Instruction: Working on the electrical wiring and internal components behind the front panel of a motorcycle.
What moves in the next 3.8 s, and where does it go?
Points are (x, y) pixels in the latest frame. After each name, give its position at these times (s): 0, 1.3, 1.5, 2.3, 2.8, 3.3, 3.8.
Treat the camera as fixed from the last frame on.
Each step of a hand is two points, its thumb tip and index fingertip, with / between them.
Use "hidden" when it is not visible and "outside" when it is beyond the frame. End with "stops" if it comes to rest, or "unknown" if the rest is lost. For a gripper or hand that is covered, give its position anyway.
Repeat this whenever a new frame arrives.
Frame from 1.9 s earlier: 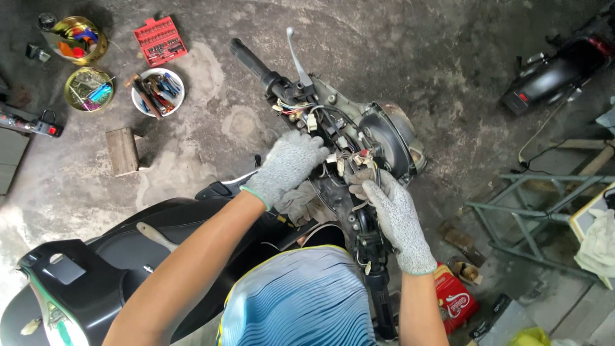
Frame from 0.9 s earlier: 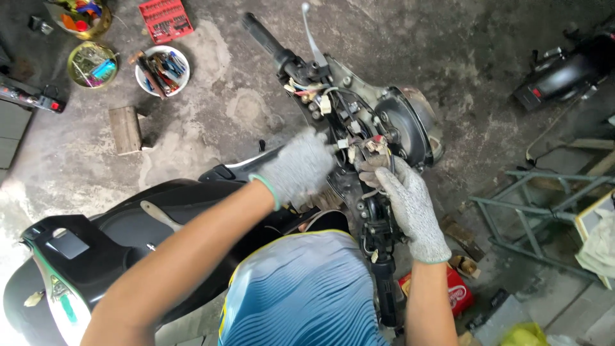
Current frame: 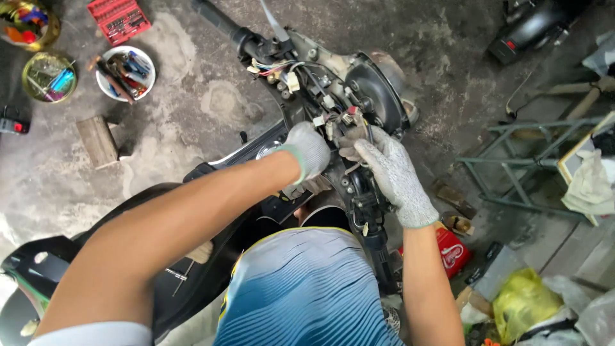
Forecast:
wiring harness with red and white connectors: (346, 119) (357, 118) (357, 116) (351, 125) (324, 123) (324, 123) (343, 99)
left hand: (303, 171)/(307, 166) (320, 159)/(317, 160) (317, 156)/(317, 158) (319, 165)/(314, 165) (317, 203)/(326, 190) (315, 146)/(316, 157) (349, 161)/(356, 133)
right hand: (356, 140)/(349, 136) (360, 142)/(351, 139) (359, 141)/(349, 137) (357, 146)/(348, 140) (343, 168)/(354, 155) (327, 230)/(332, 207) (381, 203)/(420, 179)

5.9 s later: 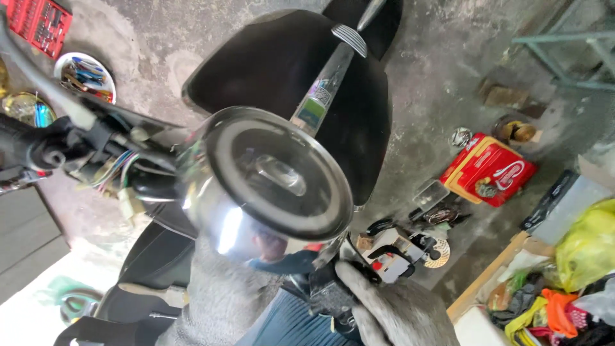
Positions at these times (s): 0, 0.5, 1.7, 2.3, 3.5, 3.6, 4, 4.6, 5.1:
motorcycle headlight panel assembly: (267, 183) (270, 209) (242, 237) (243, 274) (233, 274) (235, 270) (242, 274) stops
wiring harness with red and white connectors: hidden (228, 239) (239, 232) (239, 232) (229, 239) (233, 240) (241, 237) (237, 232) (237, 232)
black wire with white connector: hidden hidden (196, 328) (208, 345) (230, 311) (230, 311) (230, 311) (225, 318) (247, 309)
left hand: (271, 333)/(269, 316) (283, 307)/(288, 277) outside/(123, 316) (206, 276)/(214, 265) (213, 258)/(209, 235) (218, 264)/(215, 241) (215, 266)/(223, 244) (186, 270)/(188, 252) (263, 296)/(253, 260)
right hand: (354, 308)/(345, 264) (341, 292)/(333, 252) (334, 303)/(318, 281) (258, 308)/(265, 295) (284, 319)/(293, 291) (286, 316)/(294, 288) (277, 317)/(282, 287) (269, 309)/(269, 296) (270, 313)/(269, 295)

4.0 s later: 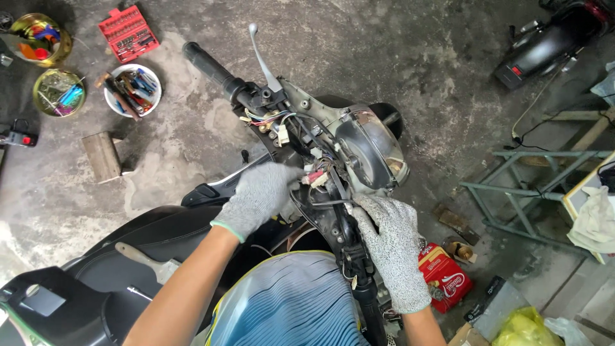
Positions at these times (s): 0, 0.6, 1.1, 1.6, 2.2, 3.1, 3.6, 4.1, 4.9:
left hand: (292, 191)/(304, 177) (291, 171)/(290, 165) (324, 221)/(318, 198) (316, 207)/(309, 190) (301, 183)/(296, 184) (295, 185)/(289, 182) (320, 197)/(315, 190) (341, 192)/(341, 184) (288, 199)/(292, 195)
right hand: (354, 214)/(358, 197) (345, 212)/(346, 203) (343, 217)/(345, 204) (363, 229)/(367, 216) (351, 231)/(356, 209) (348, 230)/(362, 203) (357, 232)/(360, 208) (384, 223)/(377, 209) (374, 216)/(375, 203)

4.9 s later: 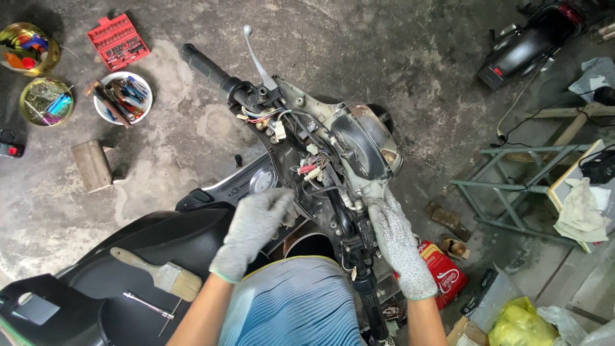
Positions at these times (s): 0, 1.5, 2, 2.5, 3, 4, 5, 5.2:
wiring harness with red and white connectors: (309, 170) (316, 162) (304, 163) (317, 152) (320, 160) hidden (307, 169) (307, 169)
black wire with white connector: (325, 189) hidden hidden hidden hidden (357, 188) (348, 179) (344, 182)
left hand: (290, 194)/(293, 191) (321, 175)/(326, 176) (309, 197)/(312, 190) (310, 167)/(329, 153) (318, 172)/(323, 169) (325, 179)/(327, 149) (334, 176)/(341, 160) (333, 178)/(341, 163)
right hand: (373, 208)/(374, 197) (346, 202)/(351, 181) (306, 169)/(321, 171) (323, 165)/(334, 164) (318, 167)/(327, 177) (367, 200)/(369, 183) (363, 196)/(364, 185) (354, 200)/(358, 183)

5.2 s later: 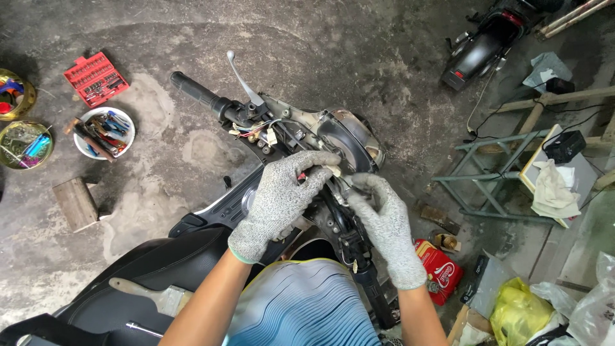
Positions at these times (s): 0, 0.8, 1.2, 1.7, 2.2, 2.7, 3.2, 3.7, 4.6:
wiring harness with red and white connectors: (304, 175) (304, 175) (304, 175) (304, 175) (304, 175) (304, 175) (304, 175) (304, 175) (322, 168)
black wire with white connector: (340, 178) (341, 191) (329, 186) (334, 184) (318, 185) (304, 192) (299, 197) (309, 206) (335, 188)
left hand: (331, 174)/(336, 160) (318, 191)/(324, 189) (326, 190)/(331, 189) (313, 189)/(309, 196) (297, 190)/(289, 195) (287, 197)/(275, 201) (269, 196)/(260, 200) (301, 196)/(300, 192) (326, 165)/(321, 171)
right hand: (351, 195)/(353, 180) (351, 191)/(357, 187) (342, 189)/(345, 184) (382, 205)/(375, 190) (367, 200)/(358, 182) (357, 191)/(350, 185) (355, 202)/(342, 197) (309, 216)/(310, 202) (337, 197)/(331, 193)

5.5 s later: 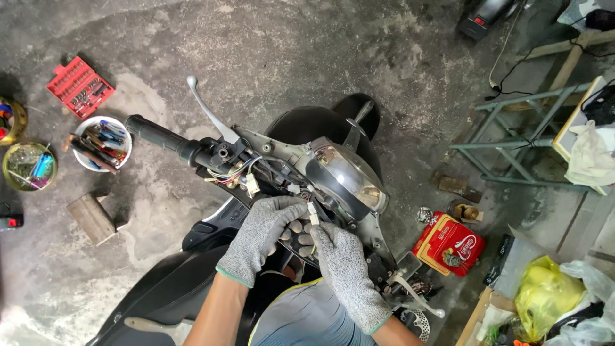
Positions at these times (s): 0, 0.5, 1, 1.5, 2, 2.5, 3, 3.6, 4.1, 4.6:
wiring harness with red and white connectors: (305, 200) (302, 199) (301, 200) (300, 200) (296, 205) (294, 208) (292, 220) (301, 218) stops
left hand: (301, 208)/(307, 209) (301, 208)/(304, 208) (299, 208)/(303, 205) (298, 206)/(302, 203) (295, 218)/(300, 207) (296, 222)/(300, 212) (297, 243)/(287, 229) (292, 218)/(279, 204) (296, 228)/(289, 219) (279, 220)/(275, 214)
right hand: (314, 230)/(305, 231) (313, 229)/(304, 232) (313, 227)/(303, 228) (309, 226)/(299, 229) (308, 226)/(300, 231) (310, 225)/(302, 230) (386, 261)/(383, 244) (360, 292)/(361, 268) (325, 315)/(324, 292) (355, 310)/(353, 287)

